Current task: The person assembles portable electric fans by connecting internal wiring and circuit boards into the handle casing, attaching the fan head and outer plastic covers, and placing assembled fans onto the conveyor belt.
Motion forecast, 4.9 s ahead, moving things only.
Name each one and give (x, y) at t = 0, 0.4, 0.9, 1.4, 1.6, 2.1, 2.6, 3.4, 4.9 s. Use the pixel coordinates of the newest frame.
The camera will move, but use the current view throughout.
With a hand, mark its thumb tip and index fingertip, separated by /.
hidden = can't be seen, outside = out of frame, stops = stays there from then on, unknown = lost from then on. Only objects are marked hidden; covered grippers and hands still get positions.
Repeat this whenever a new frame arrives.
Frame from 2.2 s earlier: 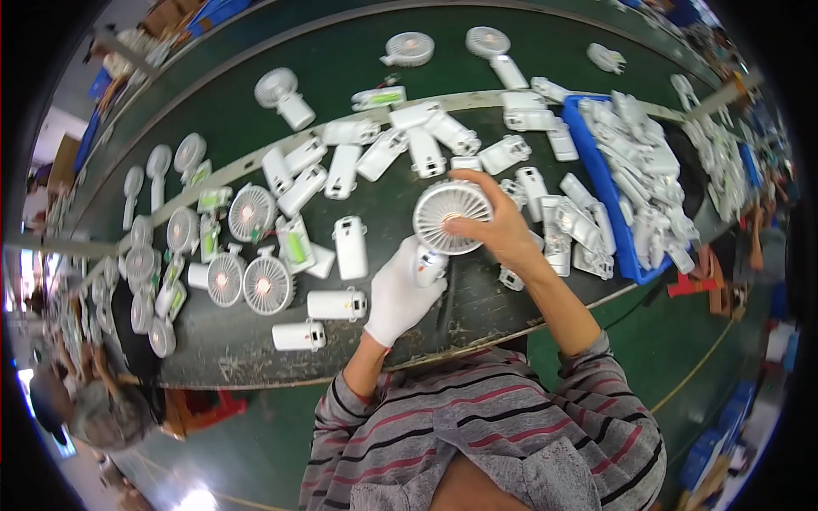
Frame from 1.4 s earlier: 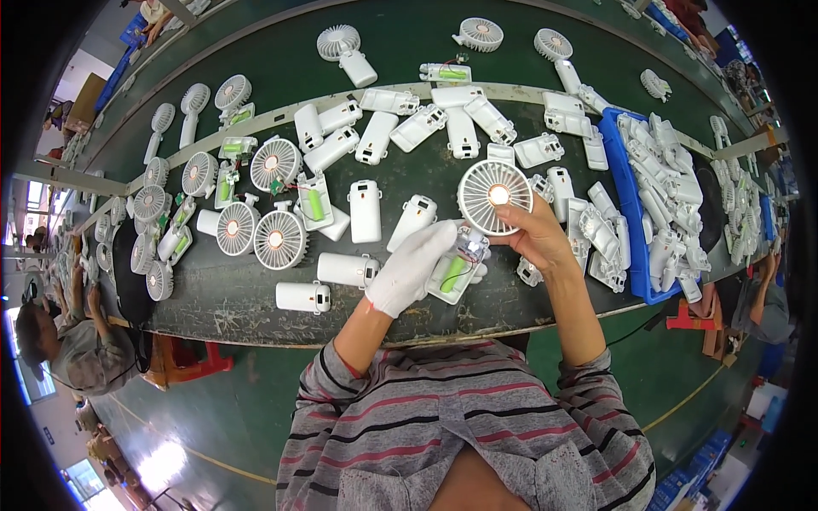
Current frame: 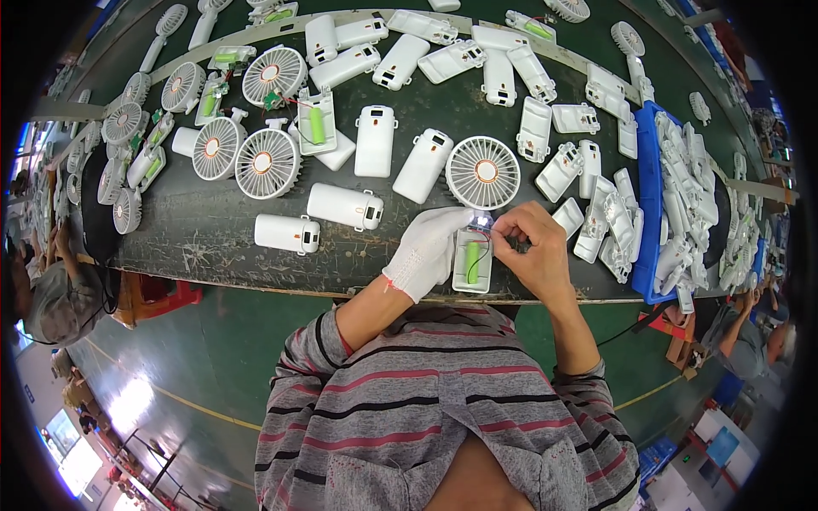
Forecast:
left hand: (467, 213)/(479, 215) (467, 214)/(479, 218) (469, 212)/(481, 214) (470, 210)/(483, 213) (472, 212)/(485, 214) (473, 215)/(486, 214) (476, 218)/(490, 219) (487, 229)/(495, 222) (482, 235)/(490, 223)

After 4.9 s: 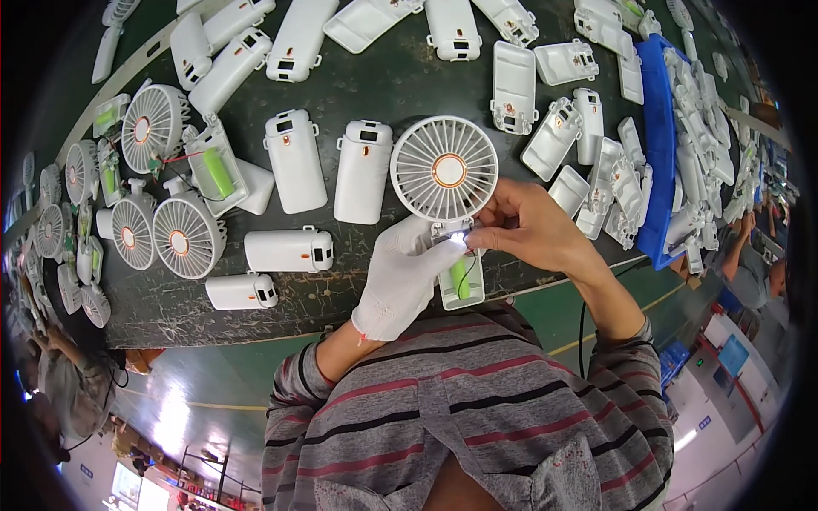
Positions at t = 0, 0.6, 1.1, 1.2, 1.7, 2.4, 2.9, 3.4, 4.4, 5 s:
white handheld fan: (451, 215) (439, 192) (448, 193) (452, 196) (374, 204) (291, 230) (449, 189) (452, 192) (463, 178) (475, 193)
left hand: (461, 244)/(469, 223) (443, 194)/(465, 191) (449, 192)/(473, 189) (456, 207)/(480, 188) (390, 243)/(429, 173) (290, 241)/(303, 238) (447, 194)/(462, 188) (466, 218)/(468, 199) (464, 181)/(473, 182) (472, 202)/(487, 202)
right hand: (469, 243)/(476, 218) (475, 197)/(471, 203) (499, 211)/(489, 207) (507, 225)/(496, 207) (444, 287)/(486, 199) (376, 365)/(358, 365) (482, 209)/(480, 201) (473, 207)/(487, 198) (486, 190)/(483, 188) (501, 216)/(496, 206)

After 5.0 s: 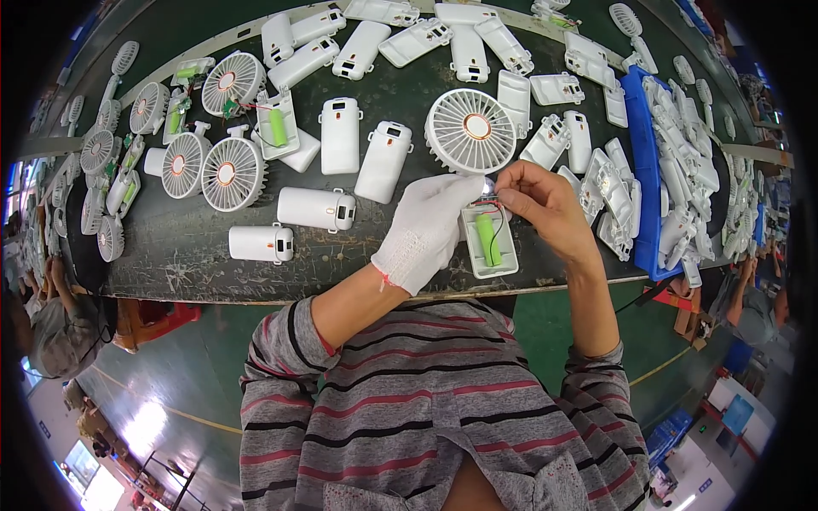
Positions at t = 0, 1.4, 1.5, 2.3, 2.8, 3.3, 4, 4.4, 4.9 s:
white handheld fan: (479, 176) (457, 165) stops
white plastic handle cover: (546, 142) (546, 142) (548, 129) (547, 160) (540, 158) stops
left hand: (476, 179)/(489, 187) (458, 169)/(473, 164) (459, 169)/(474, 164) (464, 168)/(481, 167) (463, 169)/(478, 167) (462, 170)/(476, 169) (463, 182)/(474, 174) (470, 192)/(479, 175) (470, 184)/(479, 174)
right hand: (501, 197)/(497, 191) (544, 162)/(554, 145) (525, 158)/(547, 142) (588, 180)/(590, 181) (547, 179)/(551, 142) (485, 177)/(489, 178) stops

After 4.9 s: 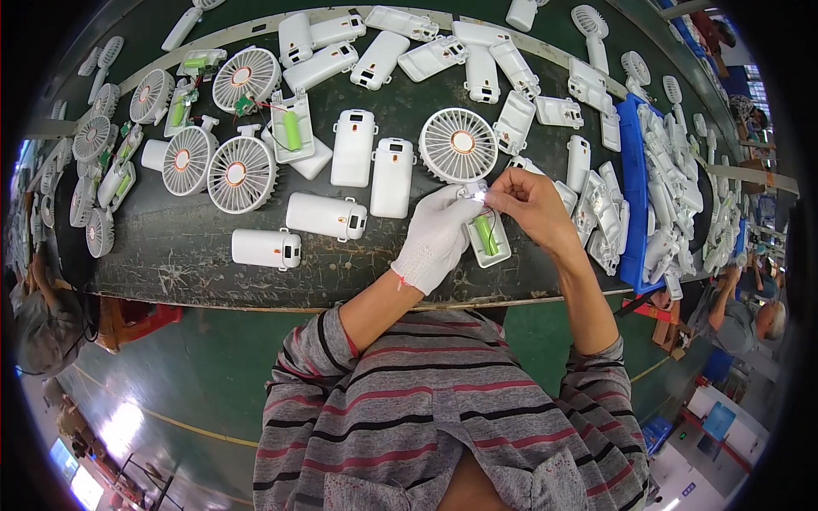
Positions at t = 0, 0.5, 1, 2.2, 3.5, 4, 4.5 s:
white handheld fan: (469, 184) (467, 183) (467, 181) (469, 178) (473, 182) (475, 185) (483, 196)
white plastic handle cover: (542, 178) (542, 178) (534, 184) (495, 215) (498, 211) (498, 210) (507, 231)
left hand: (477, 200)/(485, 191) (472, 199)/(482, 202) (475, 195)/(490, 189) (459, 173)/(486, 177) (493, 203)/(499, 197) (501, 204)/(504, 201) (496, 220)/(503, 195)
right hand: (486, 199)/(491, 200) (482, 195)/(487, 197) (535, 204)/(535, 169) (497, 237)/(507, 192) (506, 240)/(509, 196) (510, 244)/(507, 200) (497, 263)/(499, 258)

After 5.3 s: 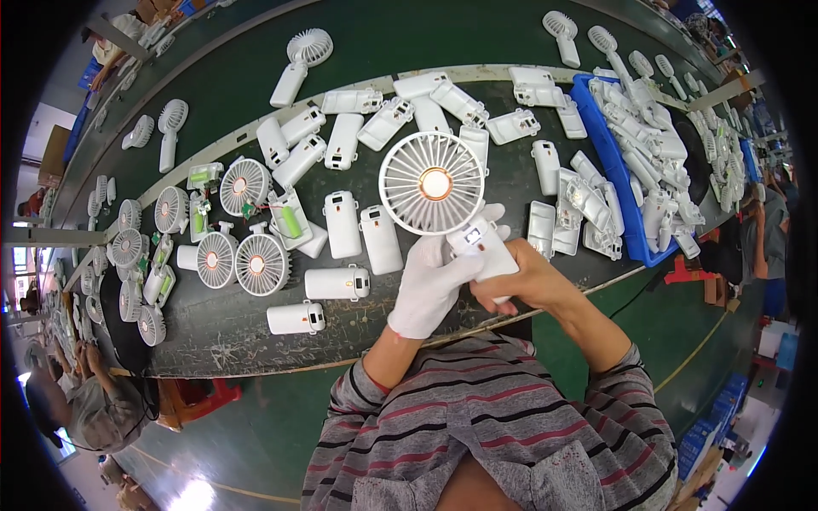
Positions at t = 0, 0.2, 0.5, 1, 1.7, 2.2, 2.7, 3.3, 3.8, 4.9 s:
white handheld fan: (452, 217) (450, 235) (455, 218) (459, 187) (447, 196) (439, 192) (414, 159) (379, 131) (473, 29) (570, 22)
white plastic handle cover: (486, 254) (497, 278) (482, 258) (484, 229) (477, 238) (473, 232) (451, 210) (422, 164) (492, 47) (582, 38)
left hand: (481, 258)/(481, 206) (459, 272)/(486, 214) (468, 257)/(478, 229) (464, 235)/(447, 202) (454, 231)/(443, 207) (463, 235)/(452, 199) (447, 232)/(448, 168) (441, 208)/(437, 166) (415, 193)/(405, 164) (298, 264)/(243, 255)
right hand: (481, 288)/(480, 288) (512, 289)/(477, 304) (452, 298)/(451, 292) (446, 261)/(472, 213) (450, 269)/(462, 244) (443, 263)/(452, 240) (448, 249)/(441, 256) (438, 236)/(440, 213) (502, 62)/(510, 87) (246, 195)/(260, 162)

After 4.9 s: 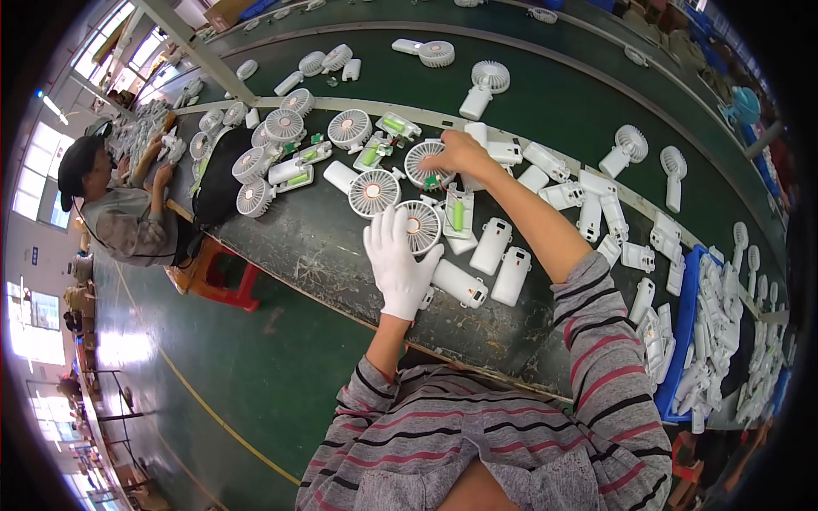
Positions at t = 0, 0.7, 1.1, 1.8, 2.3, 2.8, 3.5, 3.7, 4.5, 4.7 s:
white fan with open handle: (357, 135) (553, 155) (626, 188) (648, 270) (631, 278) (617, 317) (597, 311) (589, 311) (577, 302) (580, 311)
left hand: (435, 249)/(405, 210) (442, 234)/(418, 199) (494, 229)/(483, 189) (590, 298)/(604, 236) (550, 279)/(565, 277) (566, 292)/(566, 293) (565, 350)/(586, 330) (564, 331)/(584, 327) (568, 302)/(578, 320) (573, 314)/(580, 327)
right hand: (425, 168)/(448, 152) (550, 155)/(555, 124) (626, 188)/(632, 159) (647, 261)/(645, 234) (652, 281)/(642, 251) (632, 336)/(672, 257) (608, 290)/(606, 258) (601, 291)/(600, 257) (590, 331)/(593, 309) (586, 329)/(588, 314)

